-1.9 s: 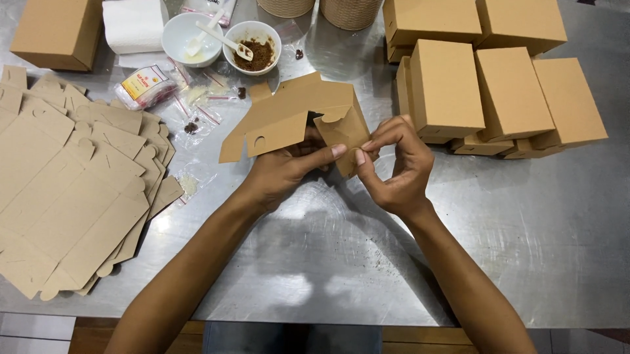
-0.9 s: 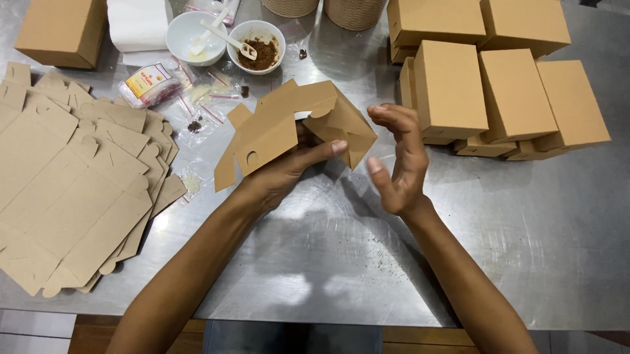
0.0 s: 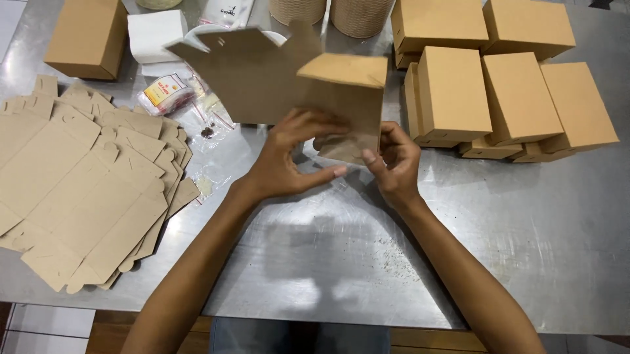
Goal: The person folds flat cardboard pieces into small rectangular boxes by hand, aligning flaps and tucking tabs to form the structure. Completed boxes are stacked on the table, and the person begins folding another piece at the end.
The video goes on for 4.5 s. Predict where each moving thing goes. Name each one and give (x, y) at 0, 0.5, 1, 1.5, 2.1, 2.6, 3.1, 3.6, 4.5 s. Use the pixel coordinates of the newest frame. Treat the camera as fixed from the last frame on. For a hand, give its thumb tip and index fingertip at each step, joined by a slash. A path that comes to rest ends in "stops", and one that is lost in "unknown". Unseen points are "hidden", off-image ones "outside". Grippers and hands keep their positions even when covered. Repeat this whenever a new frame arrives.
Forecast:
brown cardboard folding box: (300, 90) (299, 112) (301, 119) (297, 124) (298, 131) (295, 128) (293, 128) (285, 114) (322, 28)
left hand: (349, 172)/(349, 131) (335, 156)/(352, 132) (322, 130)/(328, 113) (324, 146)/(323, 142) (331, 152)/(330, 146) (329, 157)/(324, 149) (329, 155)/(322, 147) (319, 151)/(309, 158) (327, 136)/(346, 86)
right hand: (363, 149)/(365, 129) (393, 123)/(361, 133) (336, 158)/(338, 142) (337, 156)/(343, 154) (343, 154)/(350, 157) (341, 149)/(353, 148) (342, 149)/(345, 144) (347, 148)/(353, 139) (367, 67)/outside

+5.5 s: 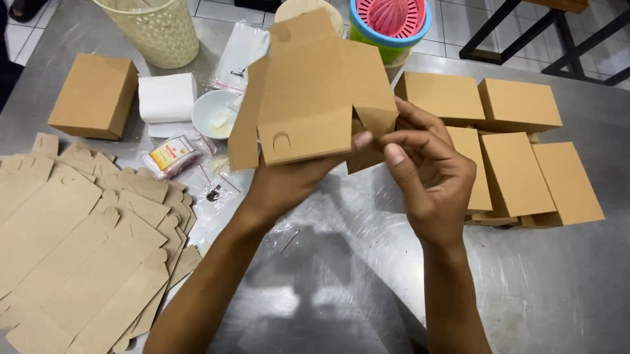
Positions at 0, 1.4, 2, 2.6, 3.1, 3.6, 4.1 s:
brown cardboard folding box: (313, 100) (310, 135) (306, 139) (303, 141) (320, 140) stops
left hand: (361, 142)/(349, 117) (346, 166)/(335, 143) (348, 170)/(340, 138) (355, 156)/(359, 138) (354, 163)/(340, 146) (352, 157)/(335, 148) (356, 160)/(343, 150)
right hand: (389, 148)/(383, 141) (394, 146)/(403, 148) (383, 152)/(399, 154) (379, 151)/(375, 162) (361, 160)/(363, 163) (363, 163)/(379, 148) (363, 164)/(365, 126)

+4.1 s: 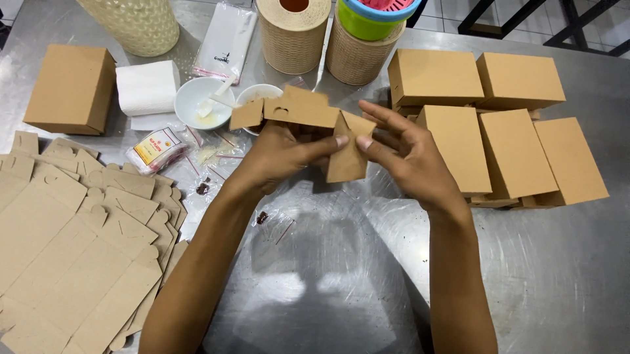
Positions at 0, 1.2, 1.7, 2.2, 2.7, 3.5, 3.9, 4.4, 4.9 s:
brown cardboard folding box: (315, 120) (326, 125) (318, 127) (313, 120) (323, 114) (344, 125) (335, 101) (339, 107) (334, 103)
left hand: (351, 139)/(338, 130) (369, 132)/(352, 115) (363, 135)/(345, 109) (348, 154)/(317, 111) (353, 166)/(359, 151) (334, 108)/(338, 105) (345, 110)/(347, 103) (350, 125)/(351, 103) (357, 127)/(357, 112)
right hand: (359, 143)/(360, 103) (372, 129)/(379, 131) (379, 123)/(377, 133) (371, 133)/(373, 112) (347, 152)/(346, 145) (393, 117)/(395, 109) (368, 129)/(377, 119) (367, 123)/(373, 117) (372, 118)/(377, 114)

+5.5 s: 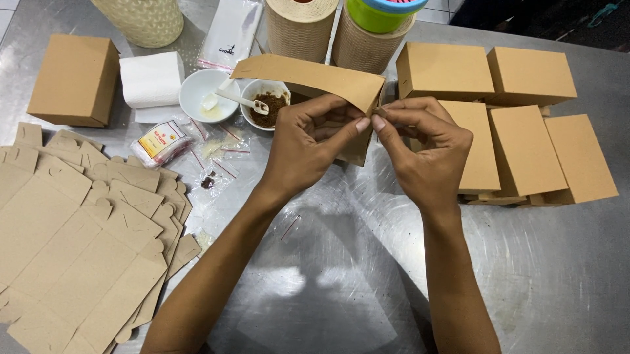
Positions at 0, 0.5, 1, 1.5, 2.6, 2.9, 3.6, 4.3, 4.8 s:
brown cardboard folding box: (345, 98) (345, 97) (339, 98) (339, 98) (340, 129) (345, 126) (339, 114) (380, 125) (387, 128)
left hand: (372, 123)/(370, 110) (368, 119)/(366, 105) (370, 118)/(363, 102) (363, 118)/(361, 107) (275, 65)/(258, 35) (293, 74)/(274, 41) (333, 95)/(321, 67) (355, 114)/(351, 94) (361, 113)/(363, 98)
right hand: (372, 117)/(379, 110) (370, 116)/(372, 104) (361, 121)/(375, 106) (359, 126)/(380, 89) (401, 115)/(432, 68) (420, 105)/(440, 67) (425, 103)/(405, 94) (403, 111)/(401, 117) (395, 112)/(402, 105)

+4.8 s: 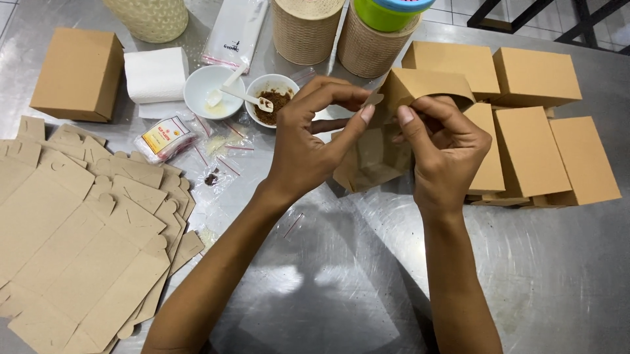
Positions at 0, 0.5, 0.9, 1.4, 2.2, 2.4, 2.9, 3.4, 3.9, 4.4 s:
brown cardboard folding box: (394, 126) (394, 126) (400, 127) (399, 129) (398, 135) (373, 135) (353, 146) (352, 144) (333, 144) (334, 136)
left hand: (369, 110)/(371, 95) (370, 111)/(373, 97) (371, 113)/(375, 104) (372, 113)/(374, 100) (374, 115)/(376, 97) (350, 95)/(354, 80) (332, 89)/(332, 82) (325, 85)/(323, 90) (302, 68)/(312, 63) (286, 57)/(299, 50)
right hand: (401, 110)/(408, 103) (390, 113)/(402, 111) (385, 114)/(397, 115) (385, 114)/(395, 111) (395, 116)/(388, 103) (380, 124)/(371, 113) (427, 111)/(422, 101) (394, 117)/(394, 98) (389, 134)/(398, 115) (308, 247)/(278, 228)

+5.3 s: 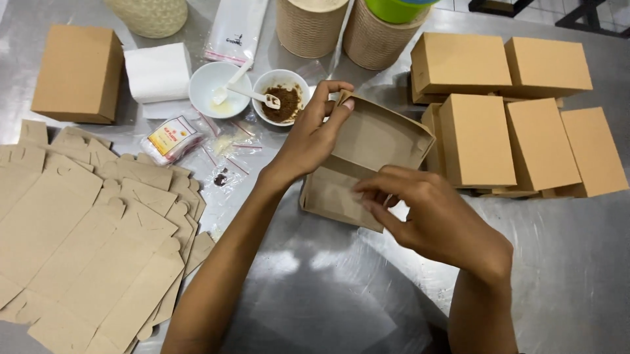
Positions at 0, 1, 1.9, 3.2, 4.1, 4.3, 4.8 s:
brown cardboard folding box: (366, 159) (363, 168) (368, 165) (368, 177) stops
small zip bag of brown paste: (362, 202) (334, 200) (315, 200) (335, 208) stops
small zip bag of white paste: (223, 144) (223, 144) (223, 144) (272, 165) (351, 220) (350, 219) (362, 211)
left hand: (350, 102)/(353, 93) (349, 116)/(359, 107) (344, 126)/(353, 96) (339, 128)/(344, 106) (345, 130)/(358, 109) (345, 129)/(357, 109) (339, 125)/(352, 100)
right hand: (365, 209)/(351, 191) (354, 182)/(340, 165) (312, 206)/(301, 192) (296, 171)/(299, 164) (397, 216)/(394, 213) (366, 221)/(354, 202) (391, 217)/(376, 205)

